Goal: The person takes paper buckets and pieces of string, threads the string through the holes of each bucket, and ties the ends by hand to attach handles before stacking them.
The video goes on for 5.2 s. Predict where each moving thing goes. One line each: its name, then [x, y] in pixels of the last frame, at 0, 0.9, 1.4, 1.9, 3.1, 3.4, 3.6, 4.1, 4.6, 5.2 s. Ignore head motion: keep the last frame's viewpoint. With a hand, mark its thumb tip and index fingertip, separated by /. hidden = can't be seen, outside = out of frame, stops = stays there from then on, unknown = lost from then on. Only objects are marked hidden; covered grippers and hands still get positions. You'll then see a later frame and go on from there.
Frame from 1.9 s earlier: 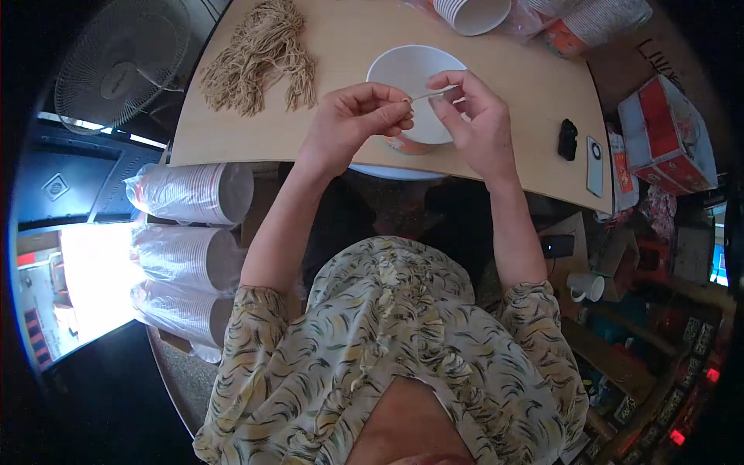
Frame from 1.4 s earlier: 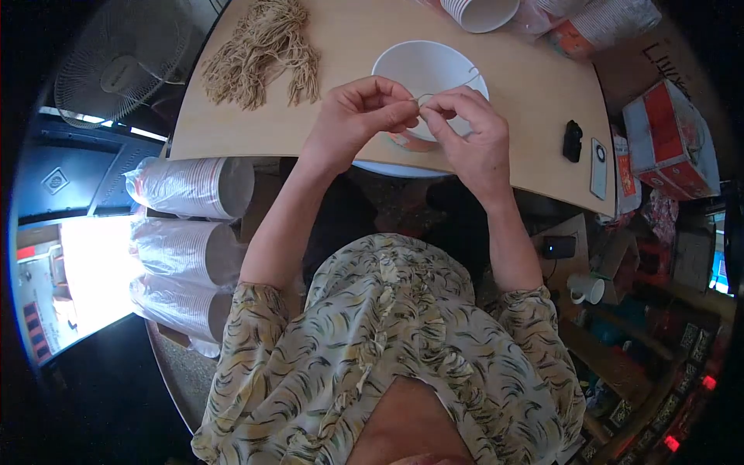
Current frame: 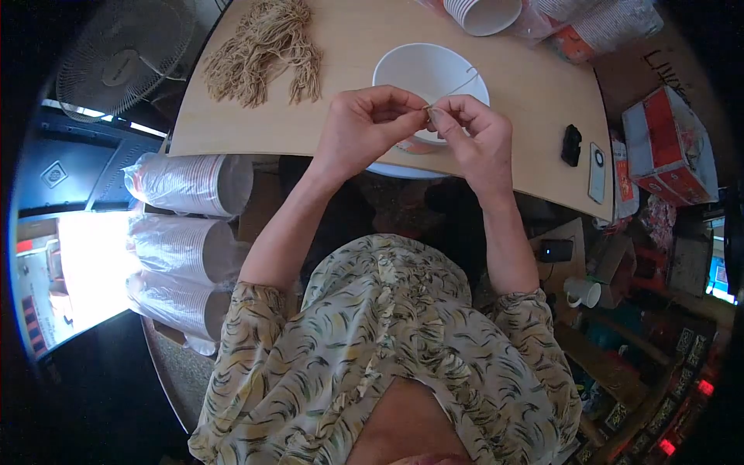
orange paper bucket with white inside: [430, 88] [430, 88] [430, 88] [430, 88] [430, 88] [430, 88] [430, 88] [413, 72] [366, 84] hidden
piece of tan string: [432, 105] [427, 111] [428, 117] [428, 116] [439, 124] [449, 106] [441, 111] [374, 108] [389, 157] hidden
left hand: [418, 116]/[419, 107] [419, 115]/[420, 108] [419, 122]/[414, 117] [420, 120]/[415, 116] [420, 130]/[421, 121] [376, 123]/[379, 106] [401, 114]/[406, 52] [350, 56]/[355, 46] [304, 88]/[299, 74] outside
right hand: [434, 113]/[432, 114] [434, 111]/[427, 104] [435, 118]/[431, 115] [435, 113]/[430, 112] [455, 128]/[459, 124] [516, 105]/[512, 108] [484, 104]/[482, 104] [484, 99]/[505, 51] [440, 121]/[468, 29] unknown

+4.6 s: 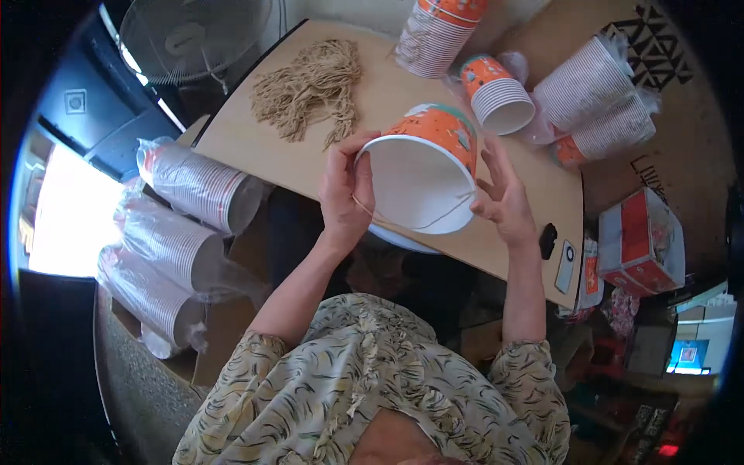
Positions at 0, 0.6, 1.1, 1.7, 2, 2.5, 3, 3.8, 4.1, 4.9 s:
orange paper bucket with white inside: [421, 169] outside outside outside outside outside outside outside outside hidden
left hand: [369, 152]/[370, 139] [351, 30]/[355, 18] outside outside [397, 13]/[413, 7] [398, 14]/[404, 2] outside unknown
right hand: [460, 209]/[494, 139] [484, 9]/outside outside outside outside outside [463, 150]/[471, 138] [461, 202]/[463, 194] [463, 203]/[465, 194] [498, 156]/[491, 158]

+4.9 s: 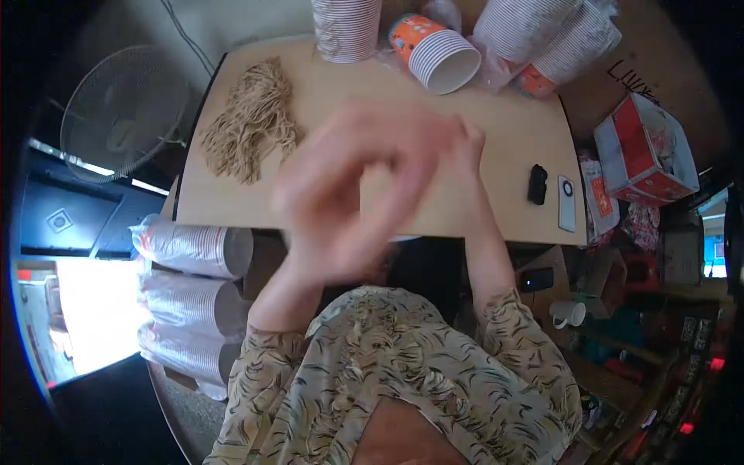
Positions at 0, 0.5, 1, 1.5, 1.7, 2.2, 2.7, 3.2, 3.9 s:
orange paper bucket with white inside: hidden [453, 57] [464, 72] [412, 162] [413, 174] [407, 186] [402, 186] [402, 188] [402, 171]
short stack of orange paper buckets: [435, 55] [429, 43] [420, 37] [429, 61] stops
left hand: [412, 157]/[421, 161] [432, 47]/[436, 36] [434, 56]/[434, 45] [387, 158]/[394, 138] [370, 177]/[368, 166] [366, 173]/[367, 161] [374, 186]/[379, 171] [379, 187]/[384, 176] [368, 186]/[378, 170]
right hand: [450, 119]/[445, 124] [444, 54]/[435, 56] [459, 75]/[457, 80] [418, 171]/[425, 150] [410, 197]/[469, 144] [406, 206]/[441, 154] [395, 204]/[435, 152] stops

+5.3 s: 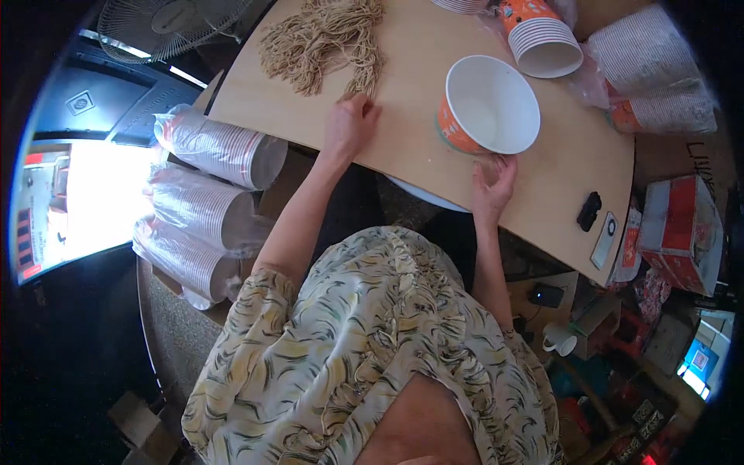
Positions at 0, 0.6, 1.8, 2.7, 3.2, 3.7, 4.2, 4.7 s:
orange paper bucket with white inside: [486, 107] [486, 107] [484, 110] [473, 122] [477, 126] [470, 124] stops
piece of tan string: [359, 93] [401, 186] [532, 196] [498, 157] [495, 163] [490, 177] [484, 191] [498, 165]
left hand: [376, 108]/[369, 108] [413, 213]/[410, 210] [478, 146]/[483, 133] [483, 152]/[481, 139] [485, 166]/[488, 156] [478, 179]/[491, 162] [488, 153]/[501, 146] [486, 148]/[487, 146]
right hand: [477, 163]/[509, 147] [453, 183]/[449, 172] [531, 202]/[524, 203] [496, 161]/[493, 167] [491, 166]/[488, 172] [488, 175]/[483, 182] [493, 167]/[487, 168] [500, 172]/[496, 170]

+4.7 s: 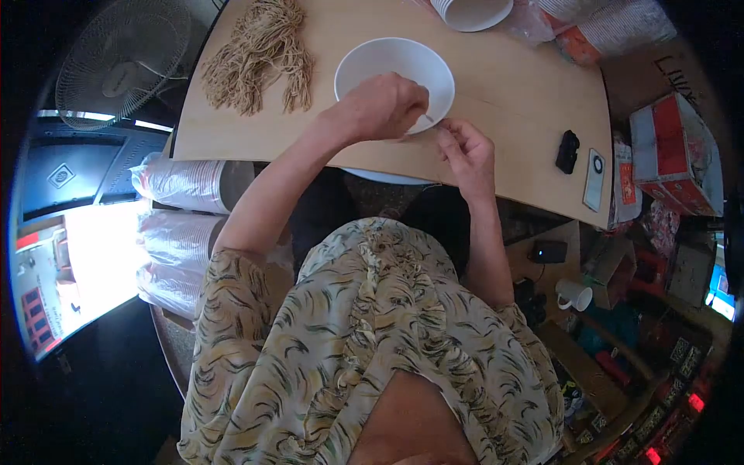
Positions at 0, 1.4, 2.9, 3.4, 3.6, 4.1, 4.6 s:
piece of tan string: [436, 124] [475, 123] [488, 135] [486, 139] [493, 144] [495, 150] [494, 141]
left hand: [416, 111]/[418, 109] [448, 119]/[457, 105] [483, 138]/[481, 139] [468, 147]/[481, 119] [475, 150]/[494, 121] [481, 146]/[481, 152] [475, 147]/[483, 138]
right hand: [440, 130]/[437, 130] [496, 122]/[495, 119] [496, 133]/[489, 134] [488, 138]/[485, 152] [497, 145]/[493, 152] [506, 157]/[508, 158] [499, 143]/[496, 144]

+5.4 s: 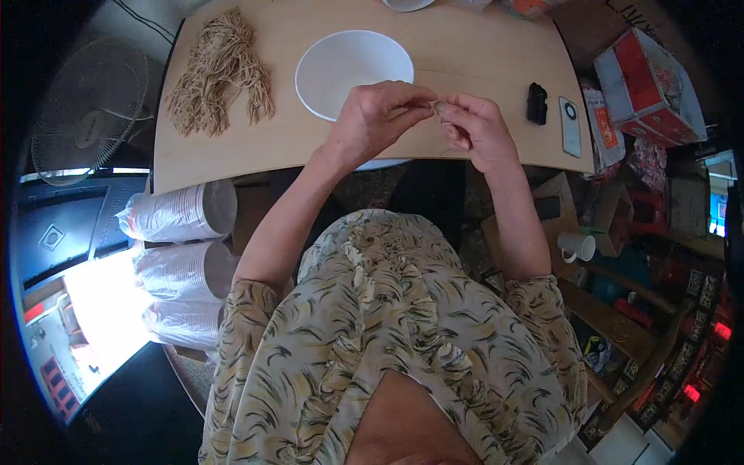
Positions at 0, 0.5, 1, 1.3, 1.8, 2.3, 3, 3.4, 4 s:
left hand: [426, 114]/[431, 97] [421, 118]/[424, 109] [417, 95]/[416, 92] [419, 96]/[422, 95] [419, 97]/[419, 96] [419, 99]/[420, 97] [413, 101]/[416, 98] [413, 97]/[418, 96] [419, 103]/[419, 100]
right hand: [441, 106]/[438, 112] [439, 110]/[445, 119] [449, 98]/[442, 93] [441, 113]/[440, 100] [430, 111]/[436, 102] [430, 110]/[434, 104] [438, 108]/[441, 102] [436, 109]/[435, 106] [431, 104]/[428, 108]

